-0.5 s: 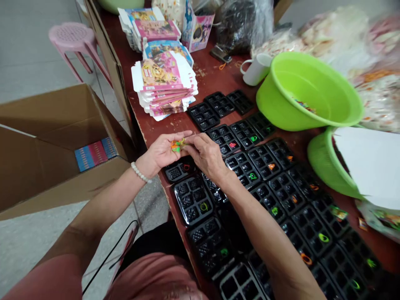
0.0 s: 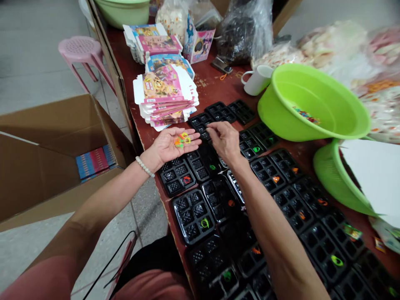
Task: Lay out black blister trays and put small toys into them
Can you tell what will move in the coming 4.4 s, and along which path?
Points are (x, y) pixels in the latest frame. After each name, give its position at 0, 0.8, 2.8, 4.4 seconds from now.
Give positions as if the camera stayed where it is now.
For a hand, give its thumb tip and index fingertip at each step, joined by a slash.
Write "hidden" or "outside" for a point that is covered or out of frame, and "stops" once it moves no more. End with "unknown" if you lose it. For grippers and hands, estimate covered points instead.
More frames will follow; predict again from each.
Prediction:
bunch of small colorful toy rings: (182, 140) (190, 141) (195, 134) hidden
small green toy ring: hidden (229, 120) hidden (299, 143)
left hand: (185, 133)/(195, 130) (197, 134)/(203, 130) (205, 121)/(215, 121) (255, 199)/(259, 191)
right hand: (207, 128)/(204, 126) (231, 120)/(225, 118) unknown

